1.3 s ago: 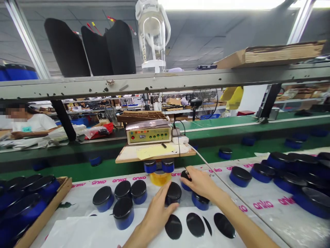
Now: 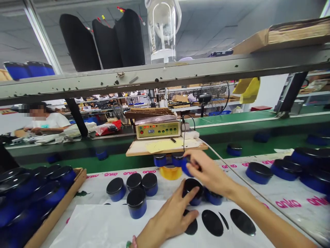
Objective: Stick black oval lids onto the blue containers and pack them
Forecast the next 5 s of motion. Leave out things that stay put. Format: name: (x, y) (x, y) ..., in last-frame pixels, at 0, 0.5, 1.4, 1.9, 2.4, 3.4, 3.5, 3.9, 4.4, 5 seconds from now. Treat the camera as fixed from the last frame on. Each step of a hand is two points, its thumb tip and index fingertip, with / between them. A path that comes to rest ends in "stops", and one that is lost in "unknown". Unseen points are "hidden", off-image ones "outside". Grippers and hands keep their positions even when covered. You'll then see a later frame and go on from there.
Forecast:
blue container with black top: (192, 192) (164, 191) stops
blue container with black top: (189, 165) (200, 194) hidden hidden (196, 188) (196, 186) stops
blue container with black top: (213, 196) (213, 196) (213, 196) (213, 196) (213, 196) (213, 196) (213, 196) (211, 181) stops
black cable with plug: (184, 145) (186, 141) (197, 130) (204, 141) (216, 132) (244, 157) (251, 140) (230, 166) (227, 166) (225, 165)
right hand: (190, 164)/(196, 168) (185, 168)/(189, 167) (200, 132)/(201, 133) (208, 144)/(209, 144) (210, 137)/(212, 136) (245, 143)/(255, 144) (242, 140)/(251, 143) (214, 191)/(213, 183) (212, 184)/(210, 181) (208, 185)/(209, 185)

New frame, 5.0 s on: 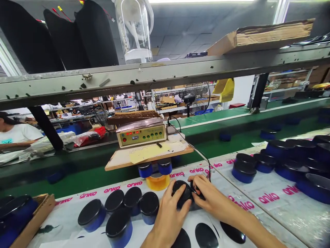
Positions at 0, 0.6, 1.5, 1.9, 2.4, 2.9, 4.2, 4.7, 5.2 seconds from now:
blue container with black top: (181, 194) (181, 195) (182, 195) (180, 194) (178, 193) (178, 193) (172, 194) stops
black cable with plug: (209, 169) (209, 167) (208, 168) (206, 167) (200, 168) (198, 168) (193, 168) stops
left hand: (187, 201)/(185, 185) (186, 204)/(185, 186) (185, 205)/(185, 186) (182, 206)/(183, 185) (181, 204)/(183, 183) (179, 204)/(183, 184) unknown
right hand: (195, 192)/(195, 193) (198, 186)/(200, 188) (196, 187)/(197, 189) (190, 183)/(190, 177) (193, 177)/(202, 186) (193, 177)/(201, 187) unknown

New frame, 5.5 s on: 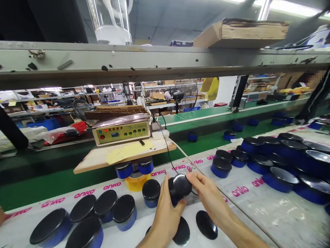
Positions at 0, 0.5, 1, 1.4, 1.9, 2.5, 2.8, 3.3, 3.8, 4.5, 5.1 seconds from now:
blue container with black top: (151, 193) (151, 193) (151, 193) (151, 193) (151, 193) (151, 193) (151, 193) (152, 194) (156, 199) stops
blue container with black top: (175, 191) (178, 199) (178, 199) (179, 199) (180, 191) (172, 195) stops
black oval lid: (182, 185) (177, 193) (178, 194) (178, 194) (179, 187) (175, 190) stops
black oval lid: (150, 231) (150, 231) (150, 231) (150, 231) (150, 231) outside (153, 221) (158, 185) (155, 195) stops
left hand: (182, 197)/(167, 175) (184, 208)/(175, 184) (184, 208)/(176, 184) (185, 207)/(175, 184) (182, 198)/(174, 171) outside outside (156, 198)/(144, 177) (159, 207)/(150, 184) stops
right hand: (186, 172)/(185, 180) (183, 179)/(188, 190) (182, 180)/(187, 190) (182, 182)/(188, 191) (183, 178)/(188, 177) outside outside (159, 174)/(165, 181) (159, 182)/(164, 190) (159, 185)/(163, 191) (158, 187)/(164, 191)

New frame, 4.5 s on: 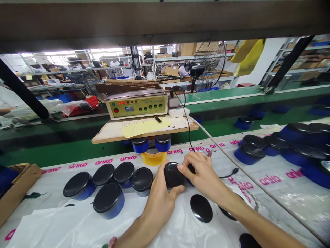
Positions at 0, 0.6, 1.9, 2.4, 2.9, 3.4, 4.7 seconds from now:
blue container with black top: (142, 181) (142, 181) (142, 181) (142, 181) (142, 181) (154, 201) (158, 201)
blue container with black top: (173, 177) (173, 177) (170, 170) stops
black oval lid: (174, 174) (174, 174) (170, 167) stops
black oval lid: (201, 208) (201, 208) (194, 211) (184, 205) (174, 200) (164, 194) (159, 200)
left hand: (180, 184)/(169, 162) (180, 185)/(171, 163) outside/(180, 205) (175, 226)/(178, 206) (151, 197)/(138, 168) (164, 220)/(154, 183) (162, 215)/(153, 182)
right hand: (180, 164)/(185, 170) (179, 166)/(186, 171) (212, 224)/(192, 231) (204, 217)/(195, 230) unknown

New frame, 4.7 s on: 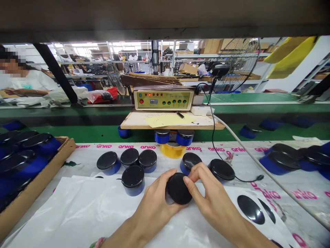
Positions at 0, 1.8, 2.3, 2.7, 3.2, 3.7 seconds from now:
blue container with black top: (133, 180) (133, 180) (133, 180) (133, 180) (138, 197) (140, 199)
blue container with black top: (178, 189) (168, 167) stops
black oval lid: (180, 188) (170, 162) stops
black oval lid: hidden outside outside (135, 226) (148, 193) (148, 195)
right hand: (188, 177)/(191, 185) outside outside/(116, 244) unknown

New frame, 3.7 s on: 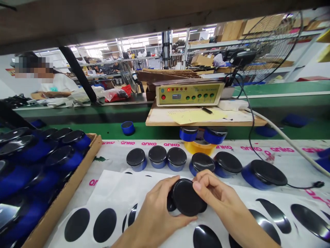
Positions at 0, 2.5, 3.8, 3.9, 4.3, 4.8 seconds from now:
blue container with black top: (176, 200) (186, 188) stops
black oval lid: (189, 197) (186, 185) stops
black oval lid: hidden (245, 175) (178, 159) stops
left hand: (190, 214)/(179, 178) (170, 174)/(176, 159) (177, 169)/(176, 153) (177, 169)/(176, 153) (177, 168)/(176, 152) (180, 168)/(180, 147)
right hand: (195, 181)/(201, 196) (266, 167)/(266, 172) (184, 148)/(189, 156) (184, 149)/(189, 156) (183, 150)/(188, 156) (186, 151)/(190, 154)

